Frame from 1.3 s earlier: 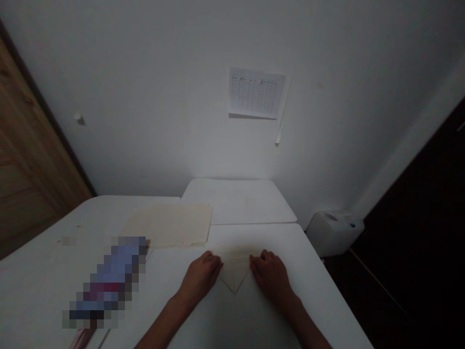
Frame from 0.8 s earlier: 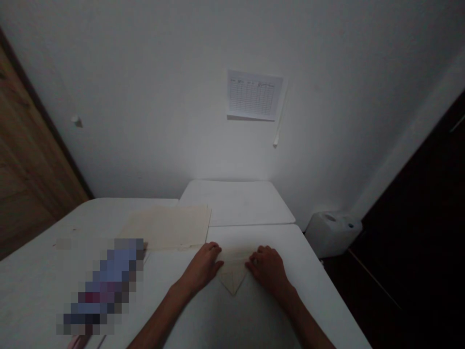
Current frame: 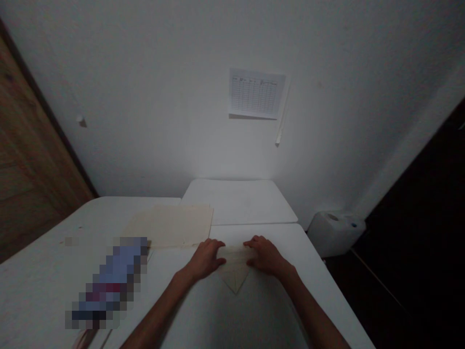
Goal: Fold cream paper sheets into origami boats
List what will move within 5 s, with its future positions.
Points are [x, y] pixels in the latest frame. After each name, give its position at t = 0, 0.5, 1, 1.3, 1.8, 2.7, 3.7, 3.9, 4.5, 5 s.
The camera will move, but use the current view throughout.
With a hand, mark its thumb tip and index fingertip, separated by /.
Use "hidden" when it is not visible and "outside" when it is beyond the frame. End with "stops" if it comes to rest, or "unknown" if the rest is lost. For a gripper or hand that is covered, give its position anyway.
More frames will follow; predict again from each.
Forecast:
folded cream paper sheet: [235, 266] [235, 269] [236, 265] [238, 252] [236, 265] [237, 264] [243, 266] [243, 266] [239, 263] [242, 260]
left hand: [222, 261]/[224, 247] [221, 260]/[222, 258] [222, 258]/[224, 258] [220, 248]/[225, 249] [217, 275]/[229, 270] [229, 264]/[240, 251] [236, 285]/[238, 266] [235, 285]/[236, 271] [227, 272]/[228, 275] [229, 261]/[228, 258]
right hand: [250, 265]/[244, 245] [250, 264]/[245, 254] [251, 258]/[249, 255] [259, 247]/[254, 246] [256, 274]/[243, 267] [246, 264]/[236, 248] [257, 279]/[251, 263] [257, 284]/[253, 269] [258, 270]/[251, 266] [259, 263]/[255, 248]

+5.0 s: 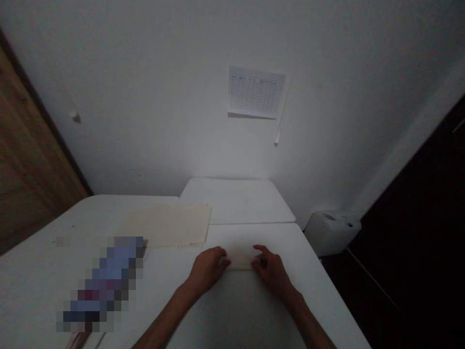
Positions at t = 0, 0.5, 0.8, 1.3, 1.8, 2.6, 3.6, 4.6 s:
folded cream paper sheet: [240, 259] [240, 259] [235, 259] [235, 259] [235, 259] [238, 259] [240, 260] [229, 259]
left hand: [226, 261]/[225, 258] [226, 261]/[225, 261] [226, 262]/[226, 262] [226, 262]/[226, 262] [226, 263]/[227, 260] [227, 264]/[228, 258] [227, 263]/[227, 260] [214, 263]/[216, 256]
right hand: [256, 262]/[253, 248] [258, 261]/[254, 246] [243, 275]/[236, 272] [242, 278]/[235, 272] [242, 278]/[236, 274] [253, 274]/[248, 271] [264, 271]/[258, 263] [241, 281]/[231, 273]

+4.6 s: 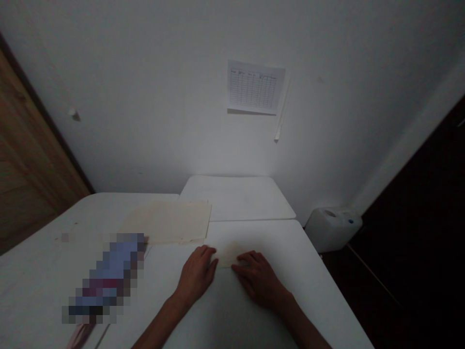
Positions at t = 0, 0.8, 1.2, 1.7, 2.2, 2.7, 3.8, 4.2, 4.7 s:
left hand: [215, 259]/[217, 253] [223, 287]/[234, 269] [210, 287]/[218, 268] [201, 285]/[208, 271] [216, 287]/[229, 265] [216, 290]/[223, 264] [219, 261]/[220, 252] stops
right hand: [241, 277]/[232, 269] [246, 278]/[234, 268] [245, 277]/[235, 269] [245, 278]/[234, 269] [238, 283]/[230, 265] [245, 283]/[245, 259] [244, 263]/[244, 247] [243, 261]/[241, 244] [246, 259]/[243, 242]

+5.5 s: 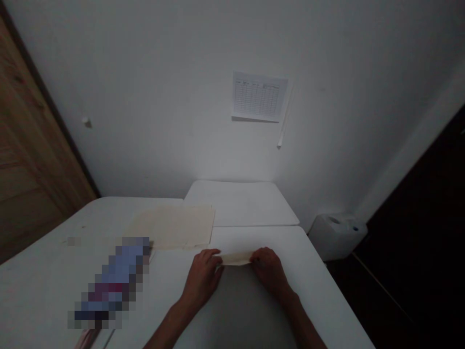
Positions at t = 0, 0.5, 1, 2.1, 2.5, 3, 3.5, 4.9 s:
left hand: [219, 266]/[222, 264] [214, 272]/[226, 268] [213, 276]/[230, 268] [226, 278]/[232, 280] [227, 278]/[228, 285] [224, 277]/[229, 281] [223, 274]/[228, 269] [208, 300]/[221, 285]
right hand: [254, 262]/[252, 263] [258, 267]/[250, 264] [254, 264]/[248, 259] [246, 265]/[240, 261] [240, 269]/[237, 269] [238, 274]/[233, 276] [238, 281]/[231, 283] [236, 283]/[226, 280]

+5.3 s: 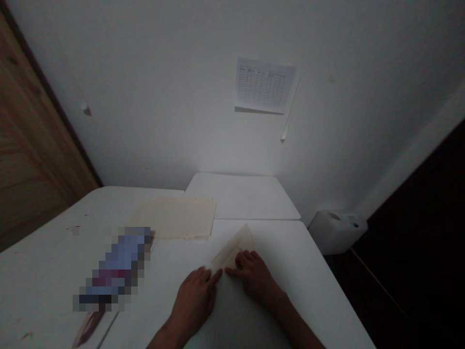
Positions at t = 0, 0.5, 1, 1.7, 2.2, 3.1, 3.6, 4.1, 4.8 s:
folded cream paper sheet: [232, 250] [235, 252] [236, 250] [235, 252] [235, 252] [238, 246] [240, 246] stops
left hand: [209, 287]/[222, 275] [210, 288]/[222, 271] [217, 283]/[228, 264] [215, 289]/[228, 272] [209, 287]/[219, 272] [245, 278]/[248, 265] [243, 272]/[247, 265] [246, 271]/[250, 263] [251, 261]/[252, 265]
right hand: [234, 274]/[224, 271] [240, 272]/[234, 273] [241, 273]/[234, 273] [239, 277]/[227, 271] [242, 276]/[233, 276] [254, 257]/[247, 253] [263, 248]/[261, 234] [260, 247]/[260, 232] [261, 250]/[263, 230]

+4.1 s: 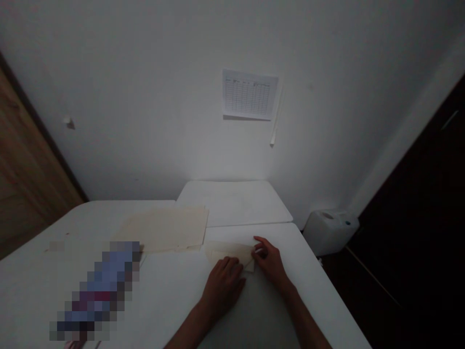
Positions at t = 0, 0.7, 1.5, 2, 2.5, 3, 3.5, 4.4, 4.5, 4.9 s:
folded cream paper sheet: [234, 254] [235, 251] [236, 248] [233, 248] [232, 251] [231, 251] [231, 251] [231, 251] [231, 252] [229, 265]
left hand: [240, 279]/[244, 271] [245, 269]/[246, 273] [245, 262]/[244, 265] [241, 261]/[245, 261] [237, 272]/[247, 270] [238, 272]/[249, 269] [237, 272]/[248, 271] [238, 273]/[247, 273] [237, 274]/[248, 270] [203, 262]/[213, 246]
right hand: [254, 253]/[254, 238] [254, 256]/[256, 235] [259, 267]/[252, 263] [256, 272]/[249, 266] [256, 271]/[248, 262] [256, 272]/[245, 264] [258, 263]/[253, 256] [256, 271]/[245, 264] [255, 272]/[245, 265] [253, 259]/[250, 257]

